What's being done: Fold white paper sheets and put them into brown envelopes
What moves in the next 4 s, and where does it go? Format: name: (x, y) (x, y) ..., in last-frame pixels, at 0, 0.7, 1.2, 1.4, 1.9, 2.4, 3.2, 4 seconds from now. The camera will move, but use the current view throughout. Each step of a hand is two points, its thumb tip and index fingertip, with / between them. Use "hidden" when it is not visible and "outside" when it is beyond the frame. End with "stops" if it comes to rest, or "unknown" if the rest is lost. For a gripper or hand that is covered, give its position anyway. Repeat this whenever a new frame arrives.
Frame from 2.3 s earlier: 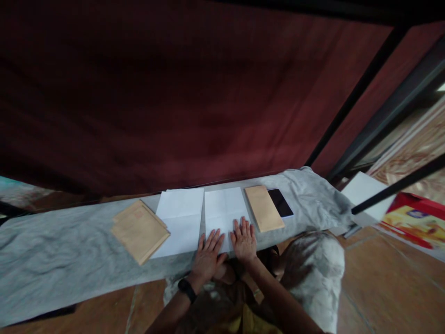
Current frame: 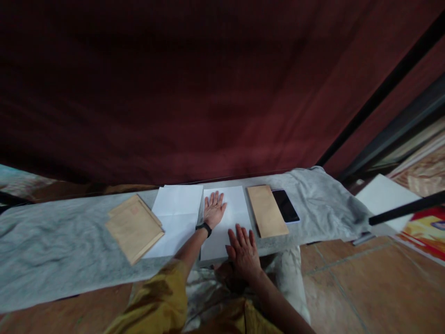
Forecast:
white paper sheet: (226, 220) (226, 220) (227, 225) (227, 224) (226, 233) (224, 218) stops
left hand: (225, 207)/(224, 196) (214, 257)/(220, 243) (204, 245)/(206, 238) (203, 240)/(205, 230) (199, 248)/(204, 243) (201, 231)/(200, 237) (205, 231)/(206, 221) (221, 222)/(219, 210)
right hand: (229, 247)/(230, 232) (242, 255)/(233, 240) (256, 235)/(254, 237) (254, 233)/(252, 233) (251, 250)/(247, 236) (245, 228)/(247, 220) (229, 231)/(230, 218) (228, 217)/(230, 206)

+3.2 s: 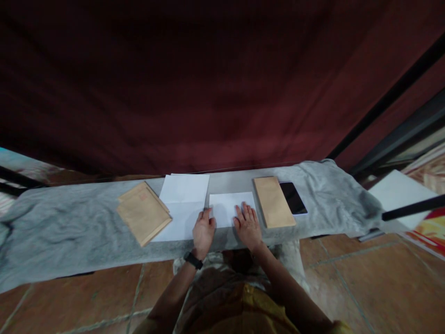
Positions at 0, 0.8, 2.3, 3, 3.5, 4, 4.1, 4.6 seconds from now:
left hand: (211, 219)/(212, 209) (227, 211)/(225, 199) (224, 208)/(217, 198) (215, 212)/(212, 206) (220, 201)/(217, 202) (222, 211)/(214, 198) (220, 212)/(214, 198) (238, 212)/(237, 201)
right hand: (235, 219)/(236, 207) (234, 206)/(236, 195) (238, 212)/(241, 199) (238, 220)/(243, 205) (231, 218)/(232, 202) (246, 212)/(237, 218) (244, 219)/(235, 229) (241, 219)/(240, 204)

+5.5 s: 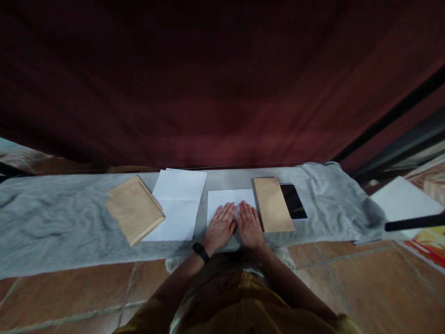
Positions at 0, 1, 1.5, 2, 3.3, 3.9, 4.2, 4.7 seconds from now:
left hand: (234, 223)/(237, 209) (234, 239)/(236, 227) (233, 239)/(237, 226) (238, 213)/(238, 200) (224, 204)/(215, 192) (239, 205)/(235, 193) (227, 205)/(220, 193) (216, 212)/(210, 201)
right hand: (239, 218)/(239, 205) (232, 220)/(231, 207) (235, 232)/(234, 217) (236, 234)/(238, 218) (235, 214)/(238, 201) (239, 220)/(241, 205) stops

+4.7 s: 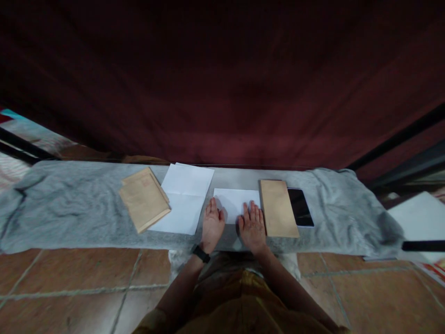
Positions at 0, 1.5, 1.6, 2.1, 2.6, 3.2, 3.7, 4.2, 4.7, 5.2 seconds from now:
right hand: (242, 219)/(245, 205) (244, 228)/(235, 234) (242, 228)/(233, 232) (239, 214)/(240, 201) (239, 209)/(236, 200) (241, 209)/(243, 196) (239, 224)/(241, 210) stops

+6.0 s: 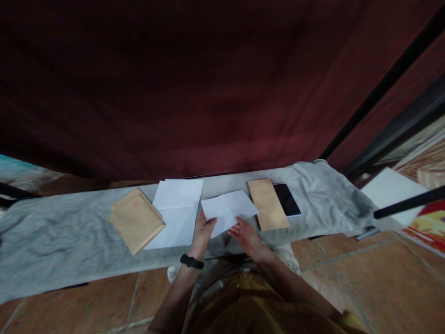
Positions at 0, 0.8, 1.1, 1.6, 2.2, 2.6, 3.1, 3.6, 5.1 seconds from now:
left hand: (218, 218)/(213, 208) (227, 217)/(224, 204) (231, 216)/(230, 203) (233, 210)/(231, 198) (229, 233)/(232, 219) (231, 243)/(234, 230) (230, 243)/(232, 225) (230, 224)/(230, 210) (223, 218)/(226, 206)
right hand: (238, 218)/(232, 220) (231, 217)/(227, 205) (230, 227)/(227, 216) (234, 237)/(227, 230) (238, 232)/(230, 227) (226, 215)/(223, 206) (230, 209)/(231, 197) (236, 226)/(233, 214) (227, 226)/(227, 213)

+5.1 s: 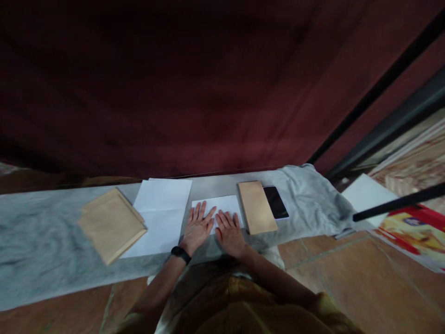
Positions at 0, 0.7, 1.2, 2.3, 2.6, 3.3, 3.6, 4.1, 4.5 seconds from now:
white paper sheet: (216, 215) (216, 215) (216, 215) (217, 213) (216, 199) (215, 225) (216, 221) (215, 216) (215, 217)
left hand: (212, 221)/(215, 208) (225, 207)/(223, 195) (224, 215)/(225, 202) (199, 220)/(196, 223) (196, 217)/(200, 215) (198, 241)/(203, 228) (199, 235)/(202, 231) (200, 228)/(195, 215) (200, 227)/(196, 214)
right hand: (216, 231)/(216, 217) (218, 243)/(219, 225) (218, 243)/(219, 226) (222, 239)/(220, 224) (233, 225)/(239, 206) (237, 244)/(226, 233) (234, 232)/(227, 224) (230, 223)/(234, 207) (230, 222)/(232, 209)

